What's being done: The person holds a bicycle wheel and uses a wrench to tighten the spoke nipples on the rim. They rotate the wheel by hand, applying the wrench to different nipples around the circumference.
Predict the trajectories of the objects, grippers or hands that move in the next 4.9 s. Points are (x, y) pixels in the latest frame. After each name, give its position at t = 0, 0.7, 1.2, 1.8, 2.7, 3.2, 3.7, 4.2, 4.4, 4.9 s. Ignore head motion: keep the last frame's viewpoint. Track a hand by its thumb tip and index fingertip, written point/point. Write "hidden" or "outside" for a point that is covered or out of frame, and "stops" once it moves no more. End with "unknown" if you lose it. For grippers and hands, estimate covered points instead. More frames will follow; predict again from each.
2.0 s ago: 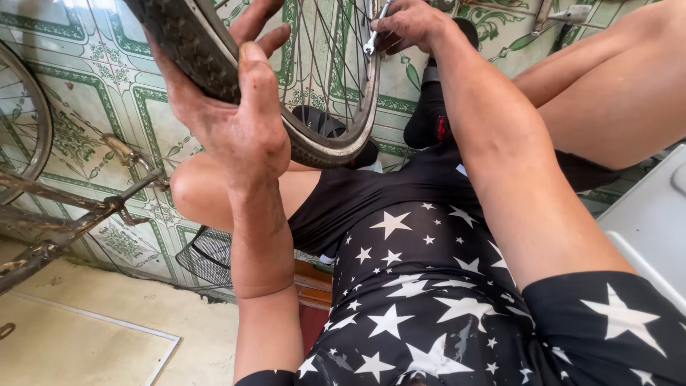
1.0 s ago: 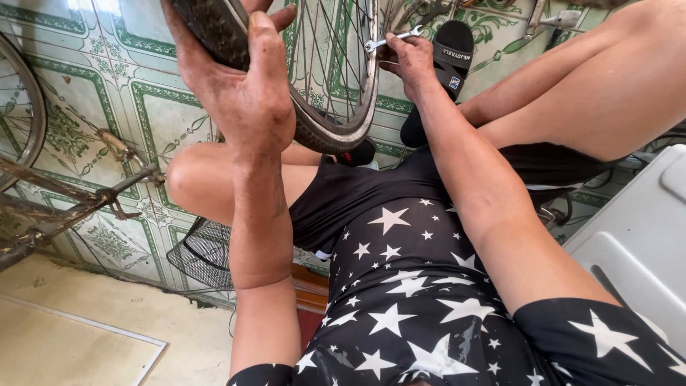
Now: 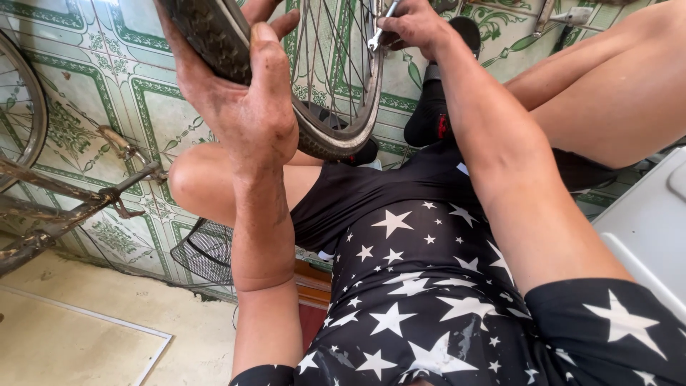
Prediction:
bicycle wheel with knobby black tire: (304, 45) (300, 50) (306, 57) (304, 51) (299, 42) (294, 64) (289, 62) (280, 48) (282, 46) (287, 53)
small silver open-end wrench: (384, 21) (394, 10) (397, 41) (398, 38) (379, 13) (393, 37) (395, 39) (373, 11) (375, 10) (391, 25)
left hand: (261, 36)/outside (257, 37)/outside (266, 35)/outside (264, 30)/outside (256, 34)/outside (263, 33)/(227, 12) (262, 26)/(232, 18) (254, 29)/outside (255, 33)/outside (252, 27)/outside
right hand: (380, 21)/(382, 24) (399, 3)/(395, 8) (393, 36)/(390, 41) (393, 34)/(391, 39) (384, 3)/(383, 16) (388, 35)/(388, 34) (389, 37)/(386, 39) (371, 17)/(375, 17) (371, 16)/(375, 17) (387, 22)/(384, 27)

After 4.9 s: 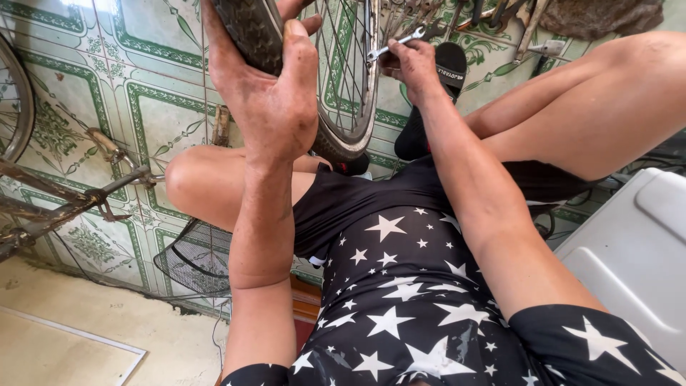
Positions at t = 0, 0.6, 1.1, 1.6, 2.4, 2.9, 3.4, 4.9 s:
small silver open-end wrench: (396, 44) (395, 58) (396, 56) (382, 36) (395, 55) (395, 58) (387, 36) (396, 58)
left hand: (293, 26)/outside (300, 32)/outside (300, 34)/outside (303, 38)/outside (298, 28)/outside (299, 26)/outside stops
right hand: (392, 41)/(389, 46) (391, 56)/(387, 60) (392, 54)/(390, 58) (379, 38)/(381, 42) (390, 52)/(388, 57) (392, 54)/(389, 58) (382, 38)/(380, 43) (393, 56)/(390, 58)

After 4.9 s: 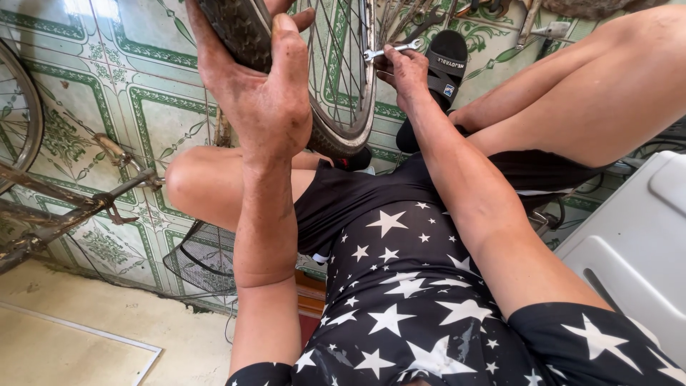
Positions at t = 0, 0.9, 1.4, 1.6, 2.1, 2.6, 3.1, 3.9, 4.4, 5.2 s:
bicycle wheel with knobby black tire: (314, 48) (305, 31) (311, 44) (313, 46) (317, 42) (315, 43) (315, 33) (314, 44) (317, 41) (318, 38)
small silver open-end wrench: (391, 49) (370, 24) (393, 21) (390, 44) (389, 49) (390, 45) (373, 26) (389, 42) (389, 46) (384, 30)
right hand: (387, 48)/(385, 49) (368, 27)/(371, 29) (388, 20)/(385, 23) (385, 43)/(383, 46) (384, 46)/(381, 51) (384, 44)/(382, 48) (370, 28)/(371, 33) (383, 40)/(381, 46) (383, 43)/(381, 48) (379, 31)/(376, 35)

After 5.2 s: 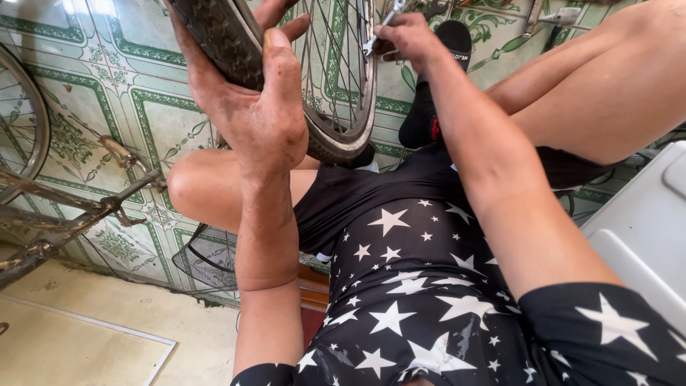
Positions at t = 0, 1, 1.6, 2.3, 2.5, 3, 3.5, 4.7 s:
small silver open-end wrench: (383, 26) (389, 40) (388, 37) (378, 6) (387, 28) (389, 39) stops
right hand: (378, 27)/(375, 31) (384, 39)/(382, 43) (382, 37)/(380, 42) (378, 1)/(376, 10) (381, 27)/(378, 31) (383, 37)/(381, 43) stops

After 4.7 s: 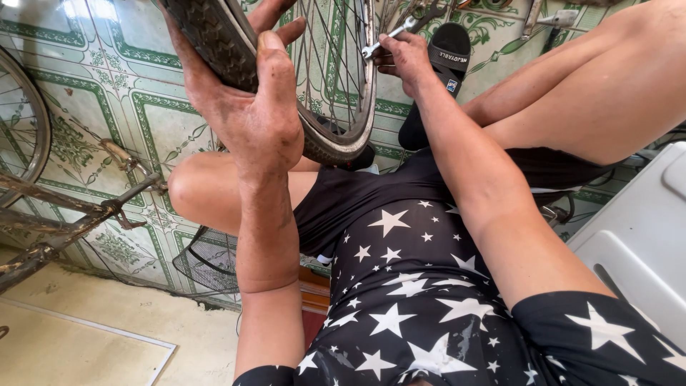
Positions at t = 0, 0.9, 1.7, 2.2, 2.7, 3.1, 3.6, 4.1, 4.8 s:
small silver open-end wrench: (388, 38) (389, 39) (389, 43) (380, 27) (385, 14) (390, 40) (387, 44) (374, 27) (393, 34)
left hand: (267, 42)/outside (256, 46)/(178, 0) (258, 37)/outside (256, 37)/outside (252, 40)/(172, 1) (260, 45)/outside stops
right hand: (381, 36)/(379, 43) (383, 38)/(381, 43) (382, 42)/(380, 47) (374, 28)/(374, 30) (382, 13)/(381, 16) (385, 39)/(382, 42) (382, 44)/(380, 47) (372, 29)/(371, 32) (383, 36)/(383, 37)

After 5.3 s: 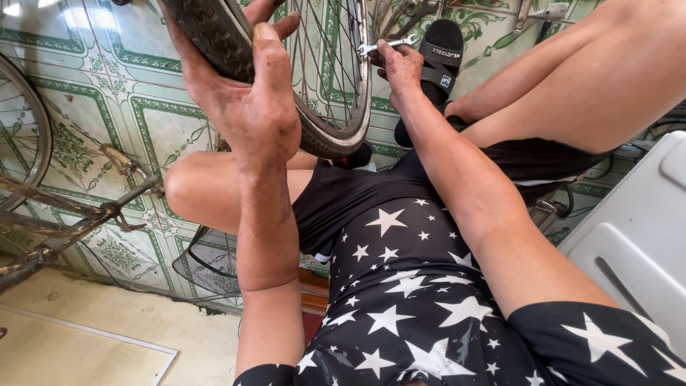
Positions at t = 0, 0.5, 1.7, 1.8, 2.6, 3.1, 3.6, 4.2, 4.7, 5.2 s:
small silver open-end wrench: (386, 45) (382, 33) (385, 44) (384, 45) (372, 25) (387, 37) (387, 45) (387, 48) (389, 49) (388, 41)
right hand: (381, 43)/(380, 46) (376, 33)/(375, 36) (378, 45)/(378, 47) (378, 45)/(376, 48) (365, 32)/(367, 33) (381, 39)/(380, 40) (381, 44)/(378, 47) stops

